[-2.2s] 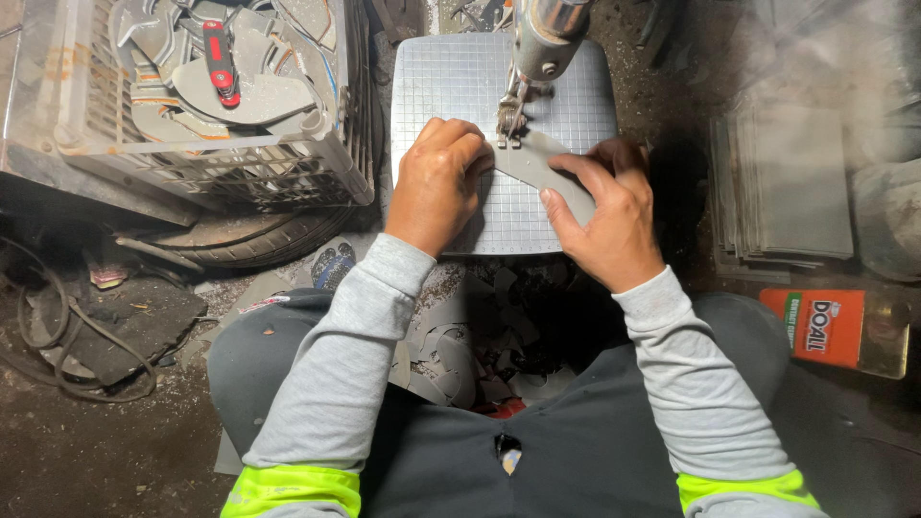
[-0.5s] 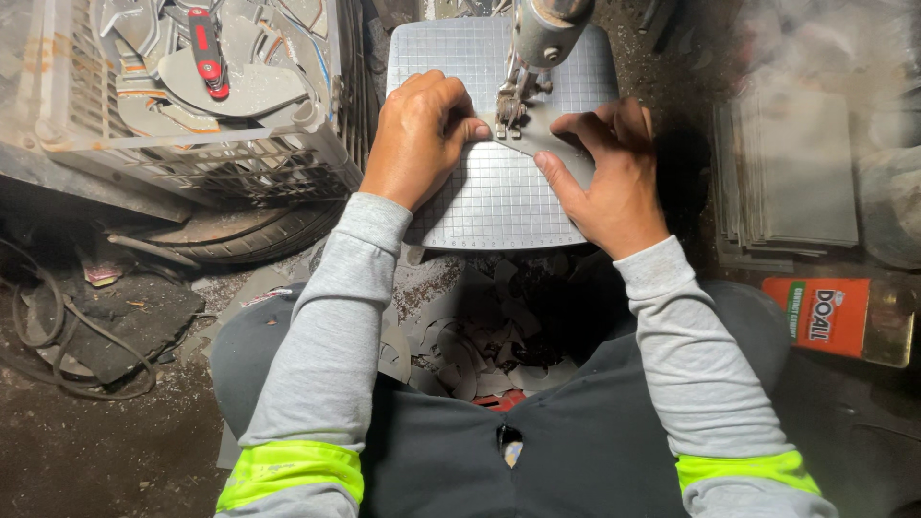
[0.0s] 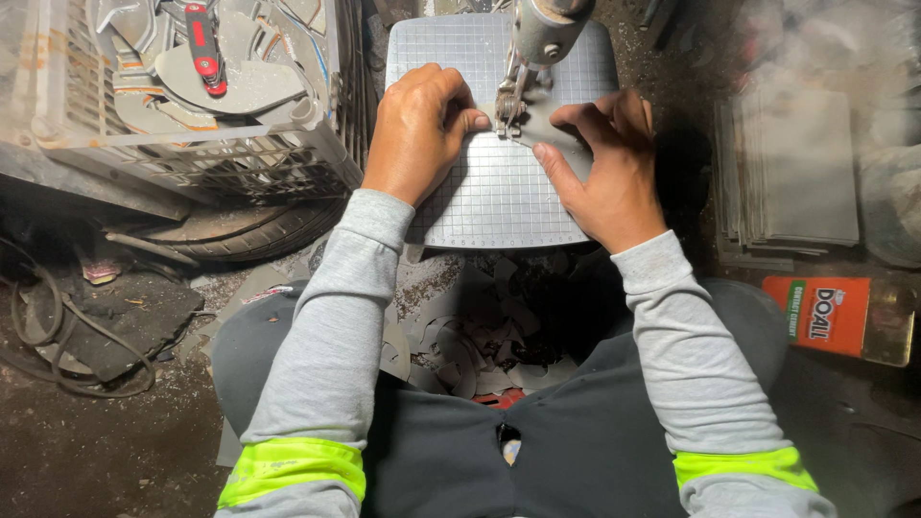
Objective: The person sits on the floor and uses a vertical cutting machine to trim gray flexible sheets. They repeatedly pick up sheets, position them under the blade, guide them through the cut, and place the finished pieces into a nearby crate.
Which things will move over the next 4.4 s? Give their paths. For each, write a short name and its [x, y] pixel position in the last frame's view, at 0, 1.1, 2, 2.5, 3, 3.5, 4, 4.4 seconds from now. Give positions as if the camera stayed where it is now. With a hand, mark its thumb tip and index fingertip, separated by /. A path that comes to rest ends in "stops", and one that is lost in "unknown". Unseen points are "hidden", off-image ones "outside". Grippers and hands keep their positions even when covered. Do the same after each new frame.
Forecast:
gray curved sheet piece: [547, 127] [575, 115] [528, 156] [527, 154] [515, 153] [515, 148] stops
left hand: [490, 120]/[463, 109] [370, 69]/[364, 44] [480, 186]/[472, 148] [482, 182]/[474, 146] [548, 237]/[535, 177] [572, 247]/[528, 177] [566, 249]/[519, 172] [566, 247]/[506, 166]
right hand: [540, 149]/[561, 126] [591, 130]/[597, 118] [562, 175]/[579, 142] [558, 173]/[578, 137] [555, 169]/[575, 137] [548, 171]/[577, 143] [551, 174]/[571, 151] [550, 177]/[566, 150]

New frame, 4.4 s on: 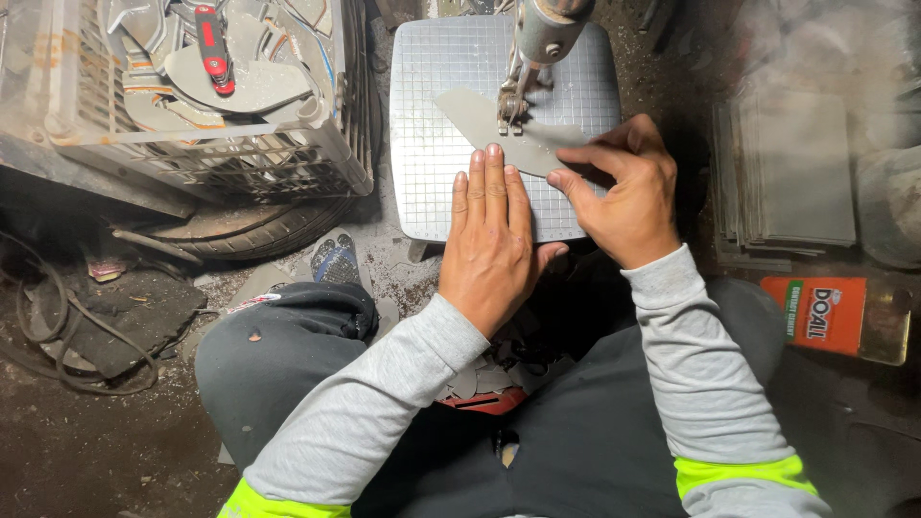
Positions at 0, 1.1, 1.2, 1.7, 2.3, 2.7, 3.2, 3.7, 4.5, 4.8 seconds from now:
gray curved sheet piece: [511, 141] [500, 143] [501, 142] [495, 141] [499, 141] [499, 140] [495, 130] [496, 124] [498, 114] [501, 109]
left hand: [565, 247]/[505, 165] [543, 224]/[502, 167] [540, 216]/[497, 166] [526, 201]/[484, 161] [514, 196]/[495, 170] [504, 212]/[491, 168] [508, 193]/[485, 159] [502, 186]/[485, 156] [493, 180]/[481, 149] [488, 177]/[479, 145]
right hand: [550, 175]/[565, 148] [558, 199]/[554, 181] [562, 208]/[553, 186] [548, 239]/[535, 212] [524, 260]/[523, 219] [513, 275]/[511, 230] [554, 152]/[532, 105] [550, 153]/[527, 107] [541, 152]/[527, 106] [535, 153]/[525, 106]

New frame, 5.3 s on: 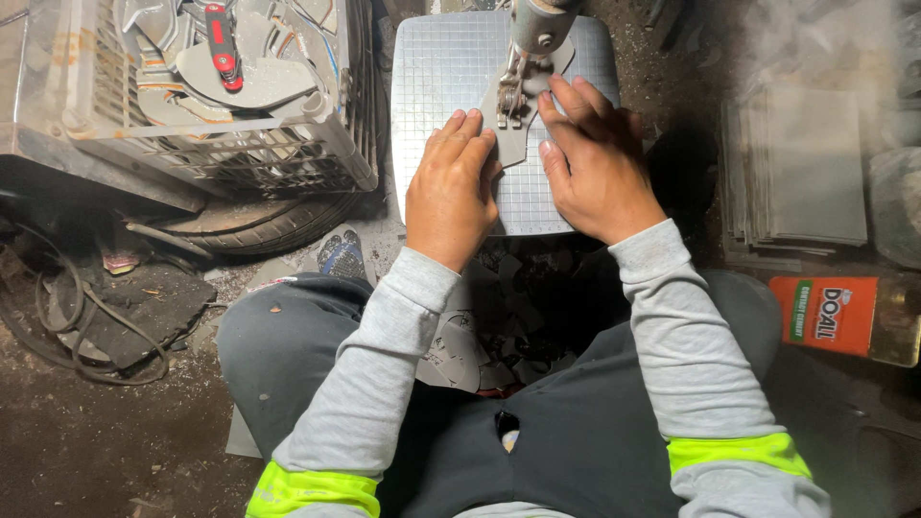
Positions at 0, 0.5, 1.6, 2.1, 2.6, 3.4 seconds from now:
gray curved sheet piece: [518, 101] [523, 95] [535, 86] [537, 82] [538, 78] [540, 75]
left hand: [494, 166]/[489, 136] [486, 157]/[486, 130] [482, 136]/[488, 110] [479, 131]/[488, 104] [478, 125]/[488, 99] [477, 117]/[492, 92]

